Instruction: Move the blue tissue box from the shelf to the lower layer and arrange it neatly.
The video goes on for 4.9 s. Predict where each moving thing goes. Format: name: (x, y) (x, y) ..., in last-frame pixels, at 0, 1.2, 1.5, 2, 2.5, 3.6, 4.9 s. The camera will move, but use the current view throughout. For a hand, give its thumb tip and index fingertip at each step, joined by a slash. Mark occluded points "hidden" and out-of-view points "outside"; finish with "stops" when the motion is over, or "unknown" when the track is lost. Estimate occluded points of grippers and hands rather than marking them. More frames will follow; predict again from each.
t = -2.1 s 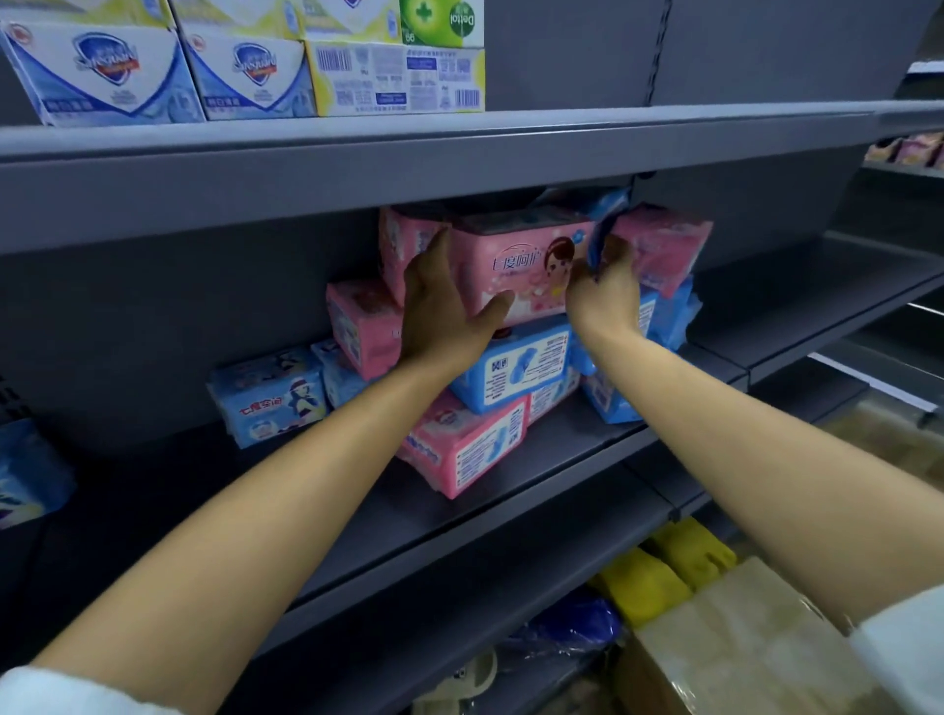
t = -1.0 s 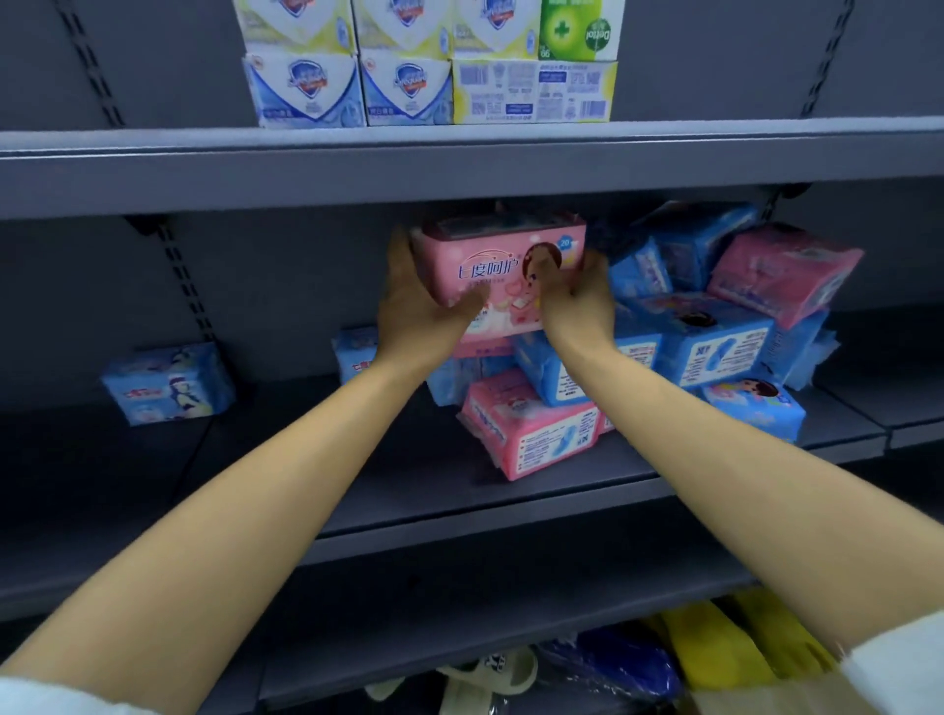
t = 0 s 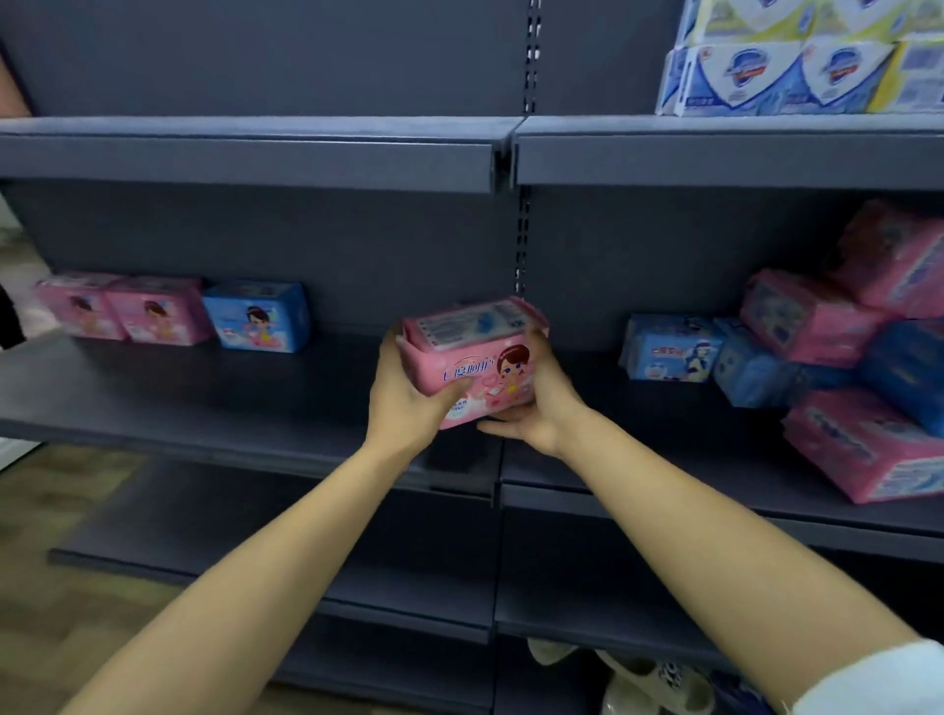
pink tissue pack with cartoon girl: (472, 363) (374, 337) (321, 320) (285, 348) (271, 366) (121, 352) (24, 336)
left hand: (478, 382)/(421, 333) (379, 343)/(339, 305) (336, 332)/(277, 285) (283, 392)/(258, 342) (238, 327)/(244, 321) (88, 324)/(94, 326) outside/(2, 321)
right hand: (520, 326)/(487, 361) (396, 291)/(401, 312) (389, 312)/(388, 343) (295, 297)/(302, 329) (277, 345)/(276, 324) (122, 351)/(177, 317) (10, 319)/(68, 308)

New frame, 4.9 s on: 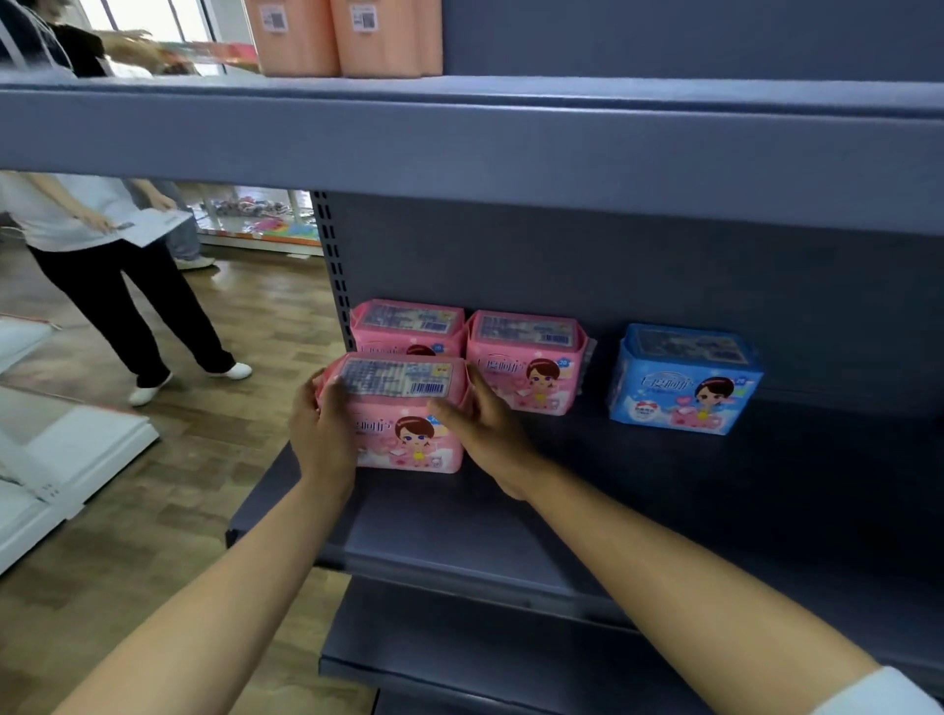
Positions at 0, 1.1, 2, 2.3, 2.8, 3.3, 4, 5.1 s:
pink tissue pack with cartoon girl: (398, 413) (389, 387) (386, 383) (378, 382) (388, 384) (385, 385) (364, 378) hidden
left hand: (334, 380)/(343, 383) (343, 348)/(358, 361) (334, 342)/(359, 352) (351, 340)/(339, 317) (359, 453)/(377, 355) (376, 435)/(385, 337) (499, 425)/(521, 348) outside
right hand: (419, 400)/(437, 366) (425, 373)/(441, 345) (425, 375)/(438, 350) (410, 373)/(455, 337) (425, 396)/(417, 324) (423, 391)/(417, 321) (485, 427)/(529, 353) outside

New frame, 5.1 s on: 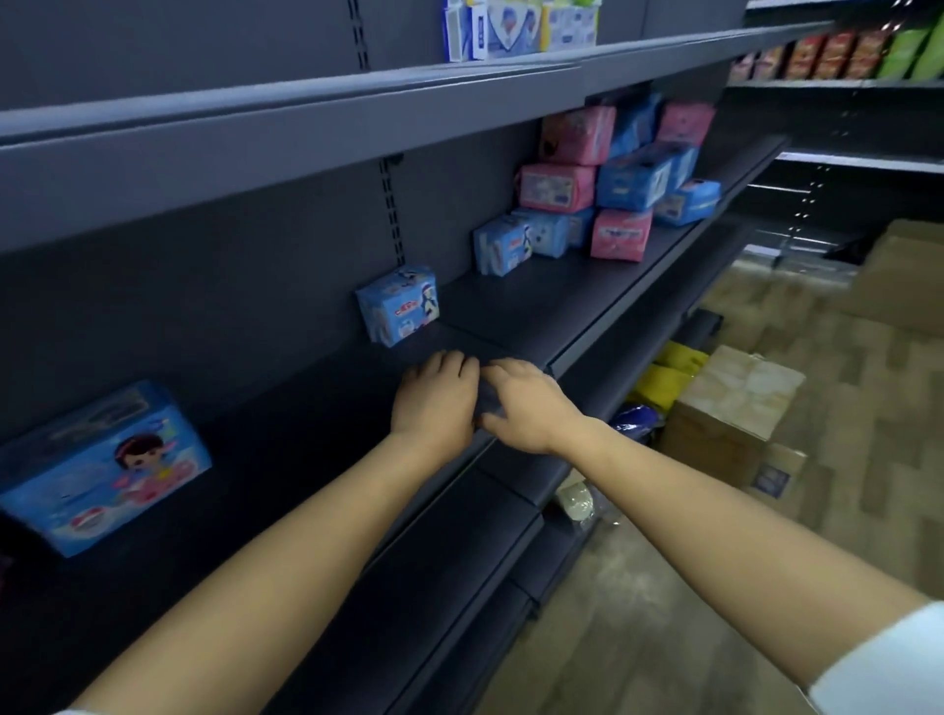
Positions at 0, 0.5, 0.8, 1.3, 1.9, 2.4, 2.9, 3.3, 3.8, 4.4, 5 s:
pink tissue pack with cartoon girl: (577, 136) (577, 136) (577, 136) (577, 136) (577, 136) (583, 136) (576, 147) (570, 142) (566, 178) (548, 229) (500, 271)
left hand: (481, 411)/(473, 357) (524, 331)/(527, 302) (553, 304)/(552, 278) (605, 266)/(598, 231) (595, 203)/(576, 165) (590, 156)/(569, 122) (585, 148)/(563, 136) (554, 118)/(534, 137) (545, 145)/(558, 171) (528, 201)/(540, 221) (482, 255)/(482, 271)
right hand: (478, 418)/(480, 369) (533, 340)/(531, 315) (554, 308)/(554, 286) (608, 268)/(600, 250) (614, 171)/(611, 162) (579, 133)/(610, 112) (576, 139)/(608, 108) (583, 149)/(600, 110) (595, 186)/(595, 145) (577, 240)/(573, 190) (544, 275)/(523, 227)

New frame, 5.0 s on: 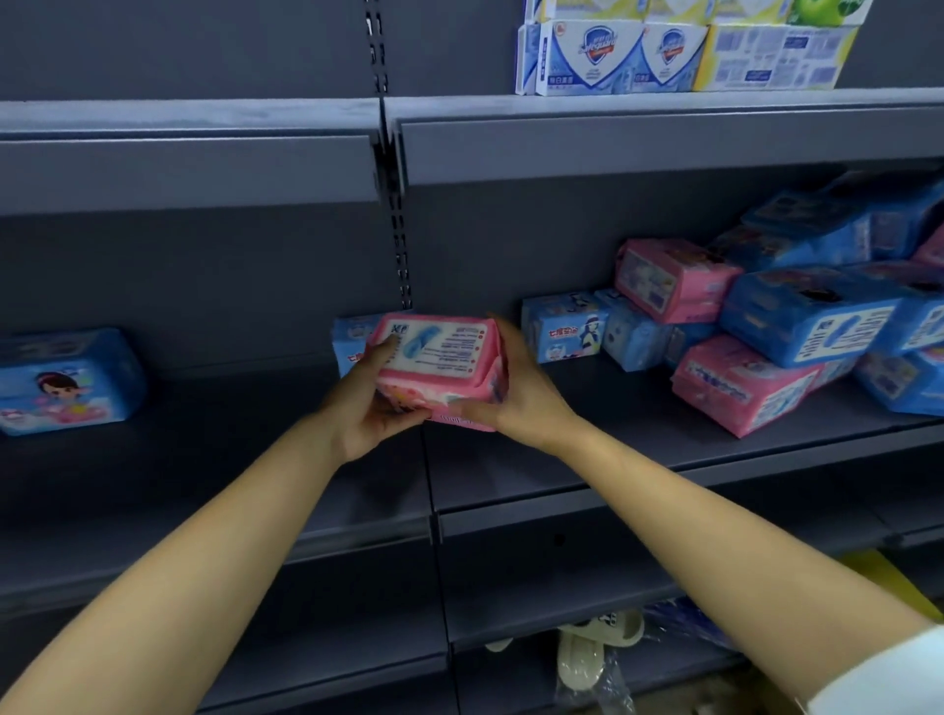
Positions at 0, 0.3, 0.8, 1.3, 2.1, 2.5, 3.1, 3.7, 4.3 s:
pink tissue pack with cartoon girl: (438, 367) (430, 376) (447, 387) (437, 335) (402, 366) (367, 396) (369, 420) (242, 451) (90, 466)
left hand: (405, 341)/(419, 357) (397, 364)/(409, 364) (378, 420)/(404, 358) (439, 362)/(444, 363) (383, 380)/(379, 359) (356, 382)/(381, 390) (332, 382)/(374, 398) (202, 453)/(203, 397) (36, 468)/(31, 421)
right hand: (444, 403)/(466, 328) (484, 325)/(468, 354) (469, 358)/(468, 355) (465, 330)/(473, 330) (417, 383)/(444, 329) (413, 371)/(417, 323) (391, 407)/(384, 345) (233, 442)/(264, 372) (86, 460)/(96, 385)

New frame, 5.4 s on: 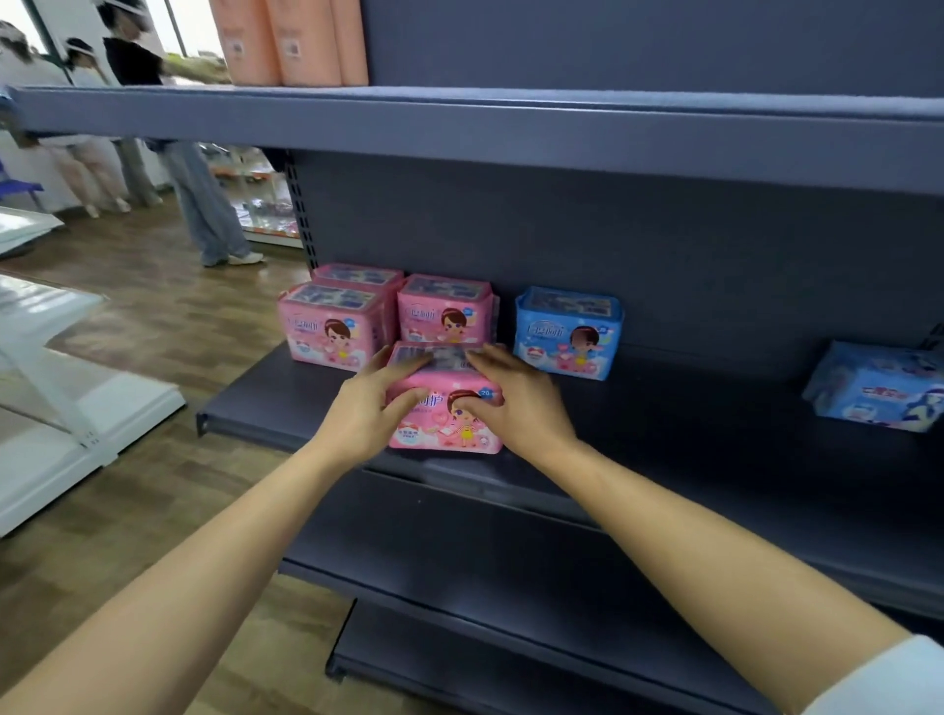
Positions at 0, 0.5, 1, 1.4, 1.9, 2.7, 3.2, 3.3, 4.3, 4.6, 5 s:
pink tissue pack with cartoon girl: (445, 398) (432, 353) (389, 363) (317, 378) (269, 374) (286, 358) (283, 351) (284, 350) (285, 347) (273, 348) (282, 352)
left hand: (424, 386)/(427, 349) (413, 349)/(415, 317) (378, 360)/(384, 325) (308, 370)/(327, 330) (247, 334)/(274, 315) (263, 323)/(278, 308) (262, 314)/(286, 301) (268, 315)/(288, 301) (275, 310)/(290, 318) (278, 329)/(275, 294) (280, 378)/(299, 303)
right hand: (453, 401)/(467, 347) (436, 356)/(452, 316) (399, 362)/(424, 334) (338, 384)/(368, 350) (293, 386)/(340, 329) (295, 368)/(348, 321) (299, 359)/(348, 310) (300, 358)/(349, 307) (302, 360)/(343, 317) (289, 358)/(347, 299) (307, 367)/(317, 304)

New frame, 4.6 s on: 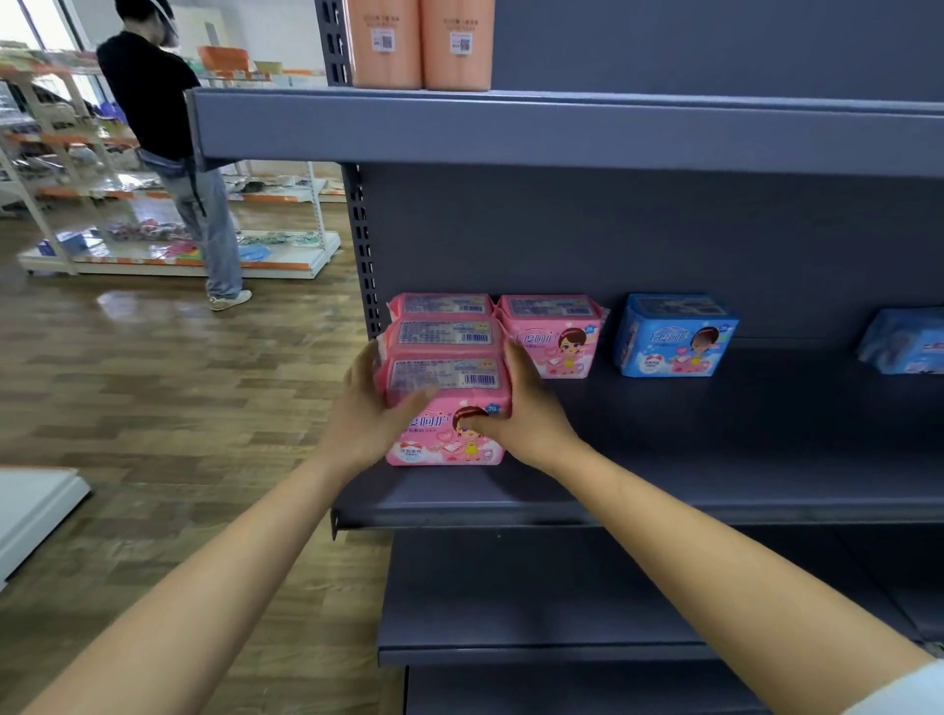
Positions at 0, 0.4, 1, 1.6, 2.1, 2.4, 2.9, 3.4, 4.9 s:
left hand: (442, 386)/(389, 343) (419, 443)/(422, 349) (490, 425)/(447, 337) (731, 441)/(737, 370) outside outside outside outside outside
right hand: (452, 418)/(493, 336) (464, 424)/(461, 347) (463, 432)/(485, 345) (734, 447)/(749, 386) outside outside outside outside outside

